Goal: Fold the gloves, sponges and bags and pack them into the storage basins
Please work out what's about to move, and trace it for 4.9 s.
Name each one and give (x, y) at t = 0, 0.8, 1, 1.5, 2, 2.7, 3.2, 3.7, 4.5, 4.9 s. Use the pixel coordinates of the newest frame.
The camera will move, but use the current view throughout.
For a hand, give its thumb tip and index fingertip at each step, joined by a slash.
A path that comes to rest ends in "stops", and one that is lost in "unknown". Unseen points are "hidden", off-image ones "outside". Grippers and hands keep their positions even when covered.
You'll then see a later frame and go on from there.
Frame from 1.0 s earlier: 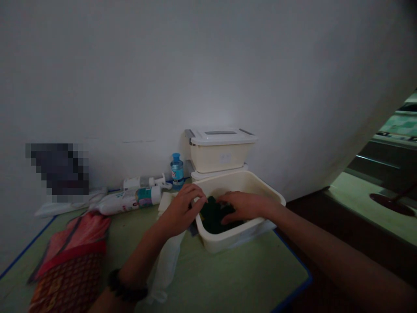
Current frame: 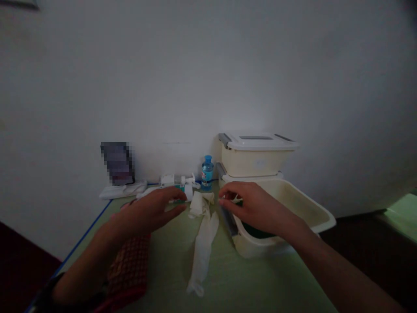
left hand: (186, 207)/(186, 204) (134, 205)/(132, 212) (135, 205)/(130, 214) (137, 209)/(127, 221) (131, 213)/(125, 222) (131, 211)/(128, 221) (136, 210)/(127, 223) (139, 205)/(127, 218) (135, 199)/(137, 200) (139, 194)/(140, 197)
right hand: (222, 200)/(219, 202) (166, 214)/(171, 206) (171, 211)/(174, 203) (172, 215)/(175, 206) (171, 219)/(175, 211) (172, 219)/(175, 210) (171, 220)/(175, 211) (170, 221)/(174, 213) (170, 221)/(174, 212) (179, 209)/(177, 201)

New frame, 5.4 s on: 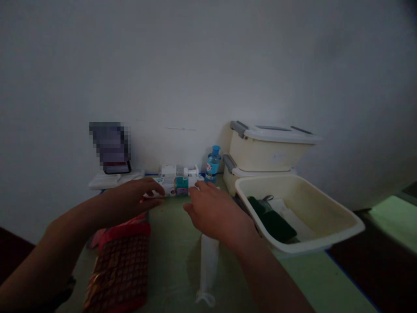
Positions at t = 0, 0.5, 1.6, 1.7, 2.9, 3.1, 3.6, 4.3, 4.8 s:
small blue bottle: (212, 164) (212, 164) (212, 164) (215, 167) (178, 206) (181, 215) (185, 230) (173, 228) (172, 233)
left hand: (160, 199)/(162, 198) (160, 199)/(168, 179) (223, 157)/(220, 142) (223, 157)/(222, 147) (170, 197)/(163, 178) (175, 199)/(174, 184) (170, 200)/(181, 189) (170, 195)/(175, 191) (163, 180)/(167, 191)
right hand: (187, 205)/(188, 199) (241, 185)/(233, 176) (276, 176)/(260, 173) (276, 176)/(260, 173) (176, 233)/(185, 200) (171, 242)/(180, 215) (192, 216)/(171, 236) (158, 260)/(167, 237) (157, 280)/(161, 250)

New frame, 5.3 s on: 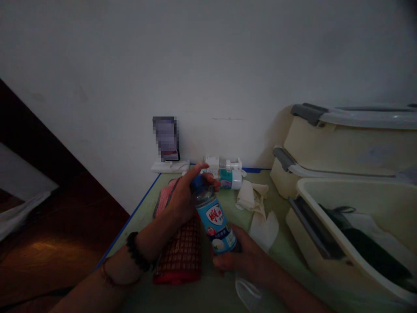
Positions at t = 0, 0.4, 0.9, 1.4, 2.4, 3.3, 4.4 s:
small blue bottle: (214, 219) (214, 227) (216, 229) (214, 228) (217, 238) (215, 238) (217, 236)
left hand: (206, 166)/(208, 172) (212, 166)/(202, 193) (213, 168)/(200, 196) (220, 167)/(207, 194) (227, 174)/(224, 204) (221, 174)/(193, 211) (225, 174)/(201, 205)
right hand: (213, 267)/(211, 242) (205, 268)/(203, 240) (209, 273)/(208, 245) (205, 259)/(205, 236) (211, 278)/(211, 253) (205, 275)/(205, 249) (203, 267)/(207, 246)

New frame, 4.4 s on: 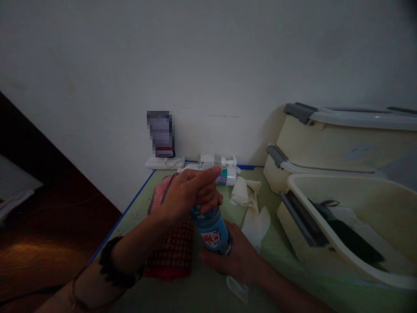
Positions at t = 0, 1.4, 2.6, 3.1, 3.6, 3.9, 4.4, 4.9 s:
small blue bottle: (212, 229) (211, 232) (312, 185) outside (354, 195) (331, 203) (324, 208) (324, 209)
left hand: (220, 168)/(197, 198) (225, 178)/(191, 203) (300, 141)/(272, 158) outside (320, 181)/(309, 174) (305, 181)/(302, 172) stops
right hand: (198, 259)/(201, 240) (202, 268)/(208, 250) (311, 227)/(302, 177) outside/(410, 186) (381, 224)/(347, 196) (362, 227)/(326, 202) (356, 232)/(321, 199) (357, 231)/(324, 203)

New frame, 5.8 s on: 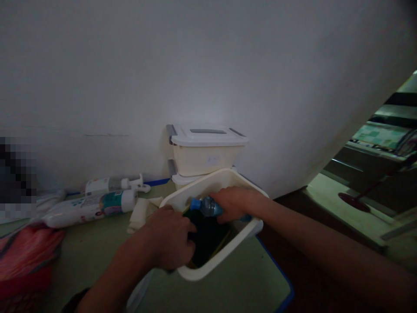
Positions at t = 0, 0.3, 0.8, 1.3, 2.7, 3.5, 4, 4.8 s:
small blue bottle: (210, 207) (209, 208) (209, 209) (210, 210) (208, 211) (202, 210) (202, 211) (126, 245)
cream plastic storage basin: (214, 223) (212, 220) (213, 222) (213, 225) (213, 225) (213, 225) (213, 225) (213, 232)
left hand: (190, 242)/(190, 250) (191, 231)/(192, 235) unknown
right hand: (219, 227)/(213, 208) (218, 229)/(211, 208) (215, 228)/(209, 205) (216, 231)/(209, 208) (211, 225)/(205, 208) (204, 218)/(199, 208) (203, 225)/(200, 217) (242, 194)/(232, 185)

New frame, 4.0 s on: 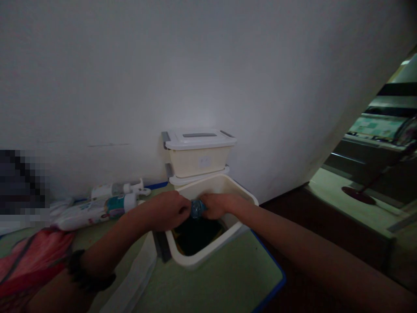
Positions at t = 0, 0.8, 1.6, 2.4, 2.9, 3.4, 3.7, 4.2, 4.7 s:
small blue bottle: (197, 209) (126, 242) stops
cream plastic storage basin: (207, 221) (205, 225) (99, 269) (93, 271) (82, 280) (68, 291) (47, 304) stops
white lid with gray handle: (247, 226) (247, 226) (247, 226) (247, 226) (219, 225) (226, 222) (218, 209) outside (54, 196)
left hand: (186, 212)/(184, 223) (158, 200)/(164, 197) (60, 231)/(72, 223) (79, 228)/(77, 227) unknown
right hand: (199, 221)/(197, 215) (233, 190)/(225, 183) (171, 204)/(168, 203) (173, 204)/(169, 202) (208, 223)/(206, 215) (215, 221)/(213, 212) (219, 208)/(209, 204) (71, 179)/(44, 164) (121, 165)/(133, 155)

